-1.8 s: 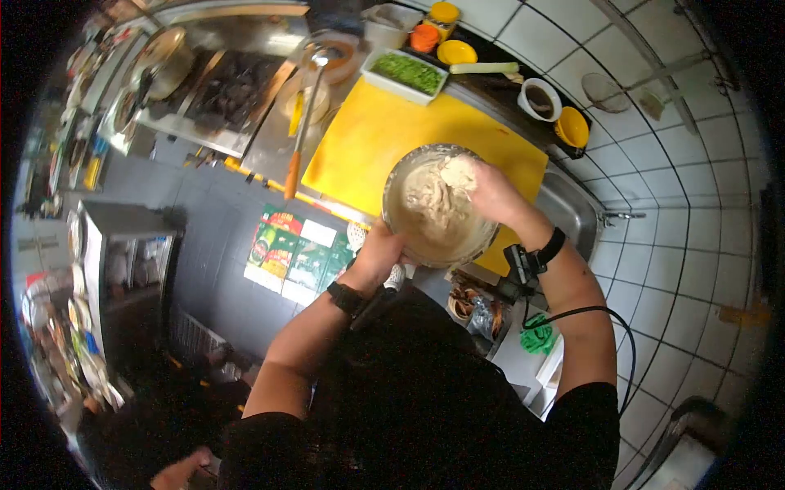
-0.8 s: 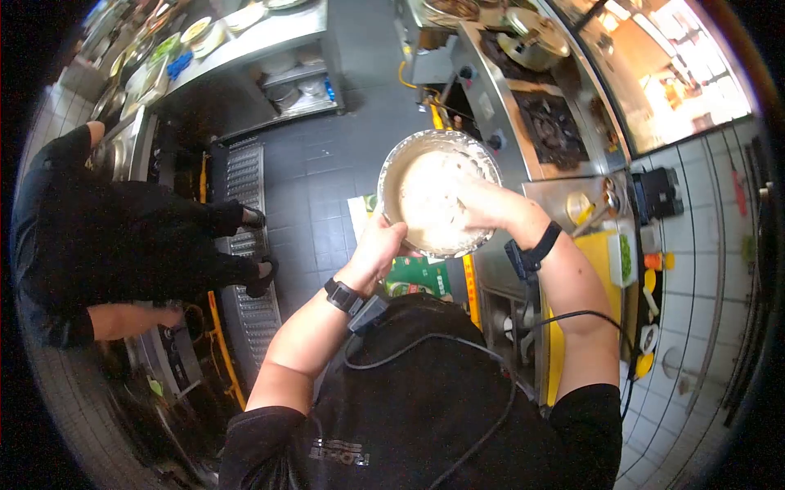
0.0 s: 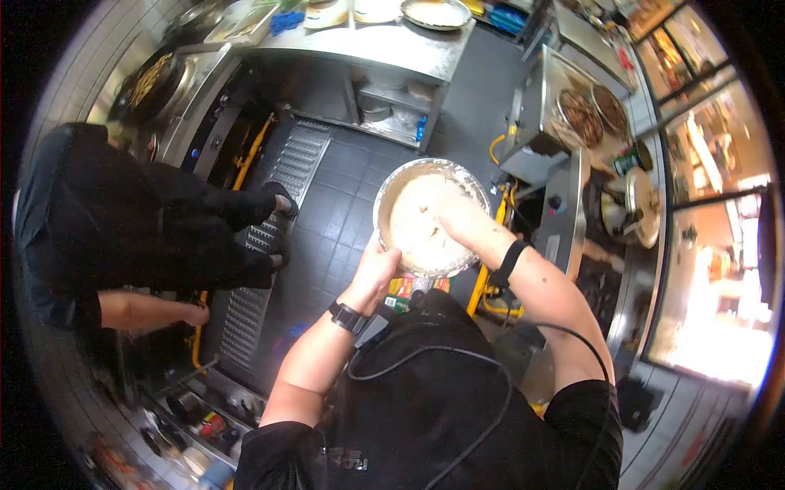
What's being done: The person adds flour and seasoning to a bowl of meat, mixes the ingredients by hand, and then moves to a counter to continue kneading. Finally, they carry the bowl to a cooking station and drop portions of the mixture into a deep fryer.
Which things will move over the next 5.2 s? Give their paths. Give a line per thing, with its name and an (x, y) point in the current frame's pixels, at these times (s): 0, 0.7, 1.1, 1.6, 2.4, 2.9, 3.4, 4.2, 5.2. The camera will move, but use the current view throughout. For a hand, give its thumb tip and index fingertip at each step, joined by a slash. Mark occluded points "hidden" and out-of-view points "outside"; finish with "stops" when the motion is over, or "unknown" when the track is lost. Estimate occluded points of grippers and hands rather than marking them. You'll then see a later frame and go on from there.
steel mixing bowl of battered meat: (432, 218) (379, 157) (371, 122) (403, 106) (505, 77) (512, 42) (502, 8) (552, 14) (590, 32)
left hand: (404, 247)/(402, 221) (349, 173)/(343, 157) (336, 133)/(333, 119) (374, 110)/(371, 100) (497, 68)/(495, 64) (505, 26)/(503, 24) outside outside outside
right hand: (435, 214)/(430, 202) (366, 132)/(360, 134) (369, 119)/(369, 124) (383, 102)/(382, 107) (510, 87)/(507, 87) (507, 30)/(506, 33) outside (550, 10)/(547, 8) (583, 27)/(585, 28)

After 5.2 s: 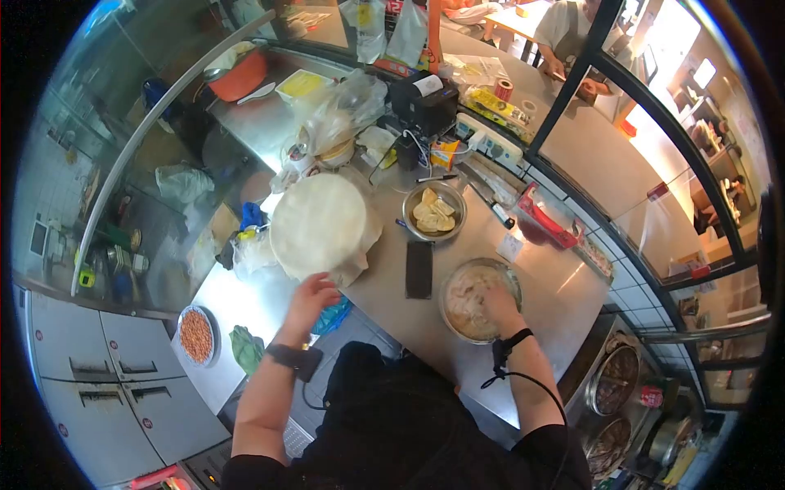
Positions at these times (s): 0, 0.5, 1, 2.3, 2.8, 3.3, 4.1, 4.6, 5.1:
clear plastic bag: (345, 108) (345, 108) (332, 118) (385, 170) stops
yellow bowl holding packets and scissors: (334, 147) (334, 147) (334, 147) (329, 136) (329, 109) (296, 170) (246, 280) stops
left hand: (330, 291)/(329, 275) (282, 162)/(280, 151) (296, 161)/(289, 135) (302, 132)/(300, 134) (300, 105)/(292, 112) (267, 156)/(265, 159) (224, 294)/(222, 299) (242, 180)/(241, 184) (316, 145)/(319, 141)
right hand: (479, 317)/(474, 300) (476, 304)/(476, 285) (475, 299)/(482, 279) (480, 284)/(486, 269) (486, 279)/(491, 276) (483, 282)/(489, 274) (478, 273)/(483, 266) (480, 277)/(484, 270) (475, 274)/(479, 264)

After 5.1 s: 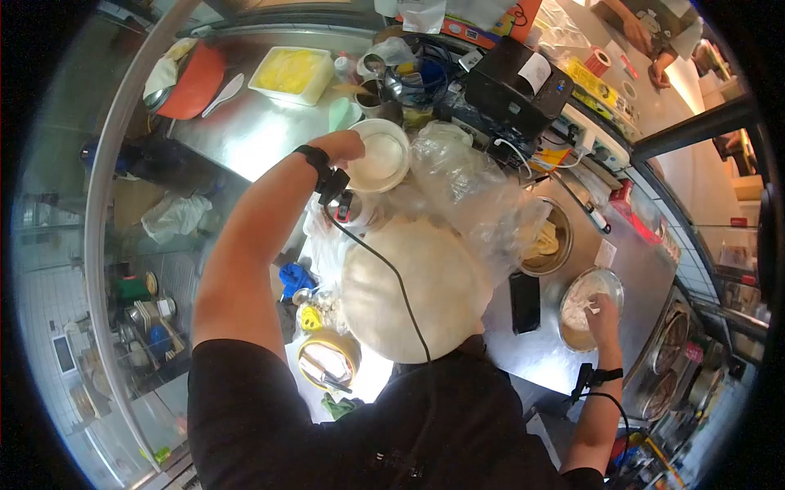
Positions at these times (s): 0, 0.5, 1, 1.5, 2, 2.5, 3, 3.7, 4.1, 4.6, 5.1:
small clear tub of white powder: (377, 157) (377, 159) (349, 142) (280, 345) (318, 283) (313, 272) stops
white plastic flour bowl: (374, 156) (374, 156) (374, 156) (374, 156) (374, 156) (374, 156) (374, 154) (549, 202) (615, 307) (636, 321) (643, 319)
left hand: (351, 163)/(353, 156) (349, 172)/(346, 161) (319, 141)/(319, 148) (266, 357)/(271, 359) (307, 297)/(311, 298) (321, 172)/(310, 157) (340, 151)/(338, 150) (514, 176)/(519, 145) (616, 291)/(613, 281) (634, 315)/(633, 309) (640, 313)/(643, 306)
right hand: (588, 311)/(592, 300) (587, 306)/(591, 295) (587, 300)/(590, 292) (586, 295)/(588, 286) (584, 299)/(587, 290) (583, 310)/(587, 302) (588, 320)/(592, 312) (619, 311)/(621, 302) (639, 331)/(642, 315) (602, 311)/(599, 305) (611, 300)/(602, 305)

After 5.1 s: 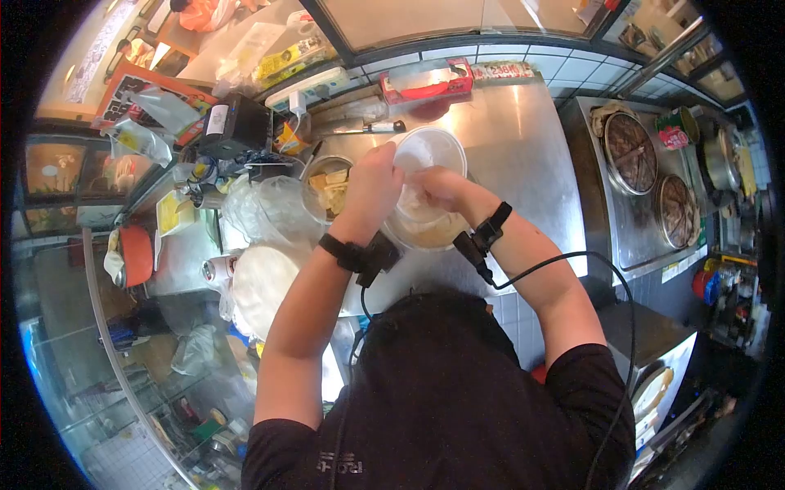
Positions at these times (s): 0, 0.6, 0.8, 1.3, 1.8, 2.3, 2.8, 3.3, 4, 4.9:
small clear tub of white powder: (242, 319) (242, 319) (242, 319) (242, 319) (242, 319) (242, 319) (242, 319) (242, 319) (243, 319) (183, 301)
white plastic flour bowl: (429, 164) (354, 176) (305, 184) (257, 201) (294, 199) (162, 259) (180, 239) (218, 229) stops
left hand: (396, 167)/(394, 158) (313, 185)/(313, 173) (265, 206)/(266, 185) (218, 229)/(216, 211) (248, 227)/(248, 209) (148, 286)/(147, 274) (162, 259)/(163, 252) (197, 246)/(201, 243) (247, 334)/(248, 337) (181, 315)/(181, 308)
right hand: (406, 179)/(406, 190) (447, 157)/(442, 161) (449, 199)/(451, 198) (443, 197)/(427, 190) (436, 219)/(426, 200) (440, 193)/(438, 193) (439, 206)/(431, 177) (426, 202)/(424, 182) (440, 191)/(436, 182) (436, 189)/(432, 180)

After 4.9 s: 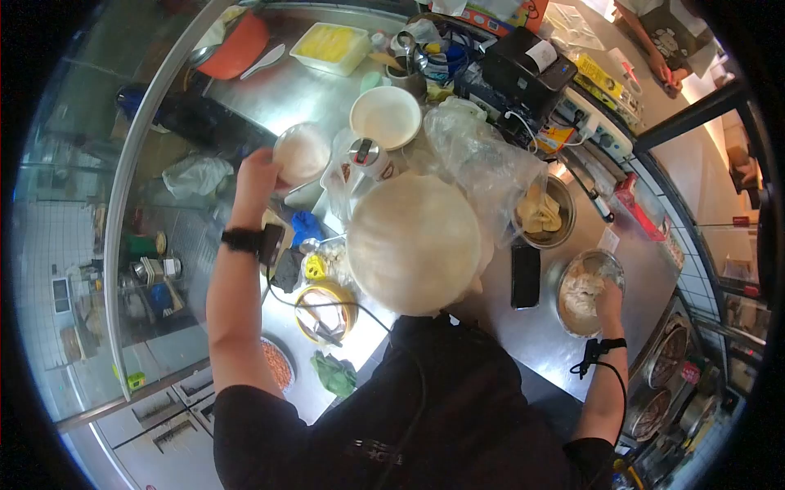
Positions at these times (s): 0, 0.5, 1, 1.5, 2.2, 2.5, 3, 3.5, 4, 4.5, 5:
yellow bowl holding packets and scissors: (324, 312) (324, 312) (324, 312) (324, 312) (311, 313) (272, 291) (361, 97) (381, 112) (401, 115) stops
small clear tub of white powder: (300, 154) (390, 118) (392, 124) (392, 124) (392, 124) (392, 124) (392, 124) hidden hidden hidden hidden
left hand: (277, 166)/(280, 157) (370, 106)/(374, 106) (369, 103)/(378, 93) (272, 300)/(263, 289) (300, 341)/(297, 332) (248, 319)/(251, 311) (322, 106)/(326, 104) (341, 122)/(346, 117) (328, 100)/(328, 82) (547, 296)/(551, 274) (569, 307)/(573, 294)
right hand: (597, 288)/(599, 279) (597, 283)/(598, 272) (564, 298)/(572, 274) (600, 286)/(596, 277) (592, 303)/(598, 275) (601, 291)/(601, 285) (571, 303)/(589, 267) (600, 292)/(599, 287) (610, 290)/(607, 278) (597, 312)/(607, 281) (599, 309)/(611, 287)

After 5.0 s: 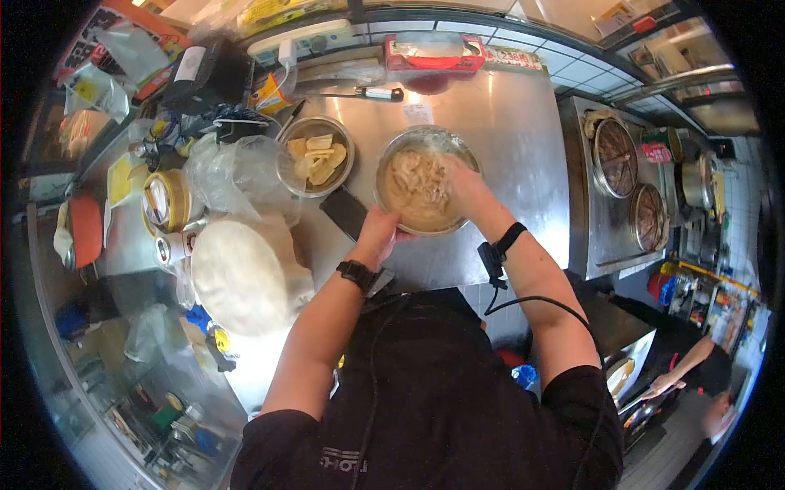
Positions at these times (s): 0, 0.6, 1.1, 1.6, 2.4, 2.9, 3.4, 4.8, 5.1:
steel mixing bowl of battered meat: (428, 180) (474, 265) (522, 328) (545, 378) (582, 372) (596, 368) (598, 374) (596, 379) (589, 381)
left hand: (405, 214)/(406, 196) (438, 270)/(451, 242) (496, 335)/(515, 309) (525, 386)/(540, 370) (575, 372)/(584, 362) (591, 363)/(597, 357) (594, 374)/(600, 364) (594, 377)/(599, 367) (586, 378)/(592, 369)
right hand: (451, 185)/(443, 155) (464, 239)/(472, 234) (518, 349)/(517, 326) (540, 377)/(539, 369) (559, 380)/(560, 376) (582, 360)/(583, 355) (579, 373)/(577, 369) (586, 384)/(582, 382) (589, 385)/(590, 378)

